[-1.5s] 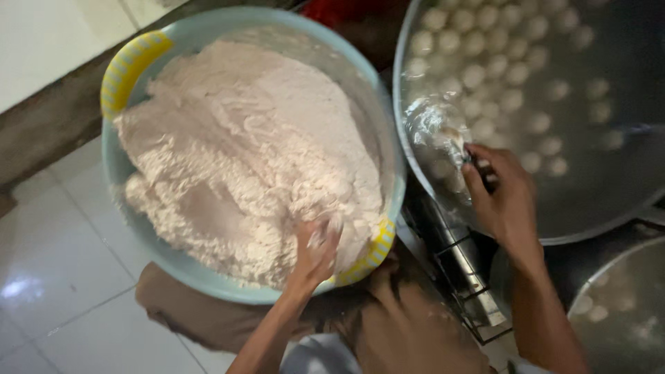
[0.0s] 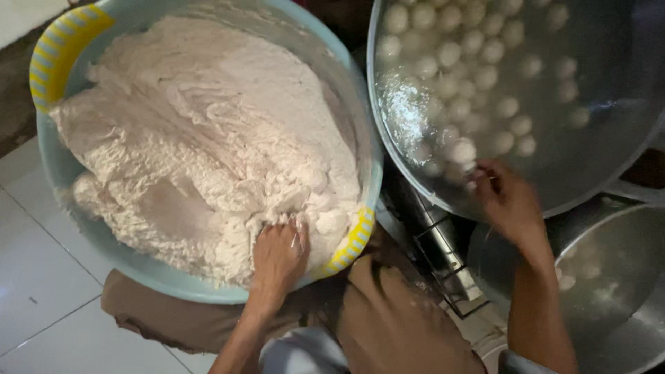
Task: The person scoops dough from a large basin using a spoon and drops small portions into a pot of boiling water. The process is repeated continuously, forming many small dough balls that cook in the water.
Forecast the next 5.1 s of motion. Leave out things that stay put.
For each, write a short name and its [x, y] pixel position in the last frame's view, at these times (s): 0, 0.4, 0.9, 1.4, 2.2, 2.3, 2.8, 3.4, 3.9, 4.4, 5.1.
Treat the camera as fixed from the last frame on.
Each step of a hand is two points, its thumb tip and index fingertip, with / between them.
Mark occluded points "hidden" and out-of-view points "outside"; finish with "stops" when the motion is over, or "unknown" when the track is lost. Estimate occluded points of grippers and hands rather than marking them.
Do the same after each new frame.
black-handled spoon: [483, 176] [504, 159] [359, 233] [383, 258] [498, 161] [486, 152] [443, 180] [376, 248] [380, 262] [493, 154] [354, 220]
small dough ball: [462, 151] [446, 140] hidden hidden hidden hidden hidden hidden hidden hidden hidden
small dough ball: hidden hidden [331, 215] [335, 223] [480, 135] hidden hidden hidden hidden hidden hidden
small dough ball: hidden hidden hidden hidden hidden hidden hidden [338, 215] [333, 230] [479, 140] hidden
left hand: [304, 224]/[297, 223] [319, 230]/[311, 217] [345, 216]/[338, 210] [344, 235]/[336, 219] [310, 227]/[301, 225] [314, 226]/[306, 221] [338, 216]/[329, 206] [346, 215]/[340, 211] [327, 223]/[315, 209] [304, 232]/[295, 220] [336, 204]/[332, 201]
right hand: [475, 178]/[470, 169] [490, 171]/[497, 153] [354, 243]/[359, 221] [362, 243]/[359, 238] [489, 161]/[490, 143] [487, 160]/[491, 139] [436, 189]/[442, 166] [363, 237]/[360, 225] [367, 243]/[358, 240] [492, 157]/[496, 139] [353, 231]/[351, 212]

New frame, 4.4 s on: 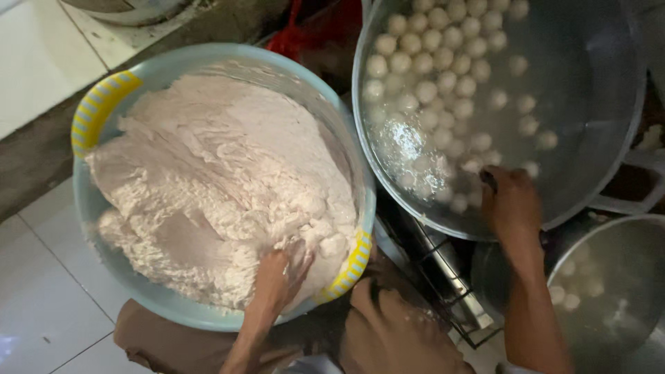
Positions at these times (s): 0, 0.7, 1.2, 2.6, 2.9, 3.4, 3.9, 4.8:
black-handled spoon: [487, 179] [354, 244] [374, 274] [352, 235] [356, 246] [370, 275] [497, 163] [353, 246]
small dough ball: hidden hidden hidden [315, 227] [328, 231] [327, 245] [481, 138] hidden
left hand: [307, 257]/[299, 245] [336, 228]/[333, 226] [335, 252]/[327, 240] [328, 223]/[326, 223] [338, 227]/[332, 225] [326, 242]/[314, 237] [297, 252]/[289, 248] [336, 230]/[331, 225]
right hand: [486, 182]/[489, 165] [353, 255]/[351, 236] [356, 260]/[351, 256] [348, 244]/[348, 221] [353, 253]/[351, 239] [353, 260]/[345, 255] [488, 159]/[487, 154] [351, 257]/[351, 238]

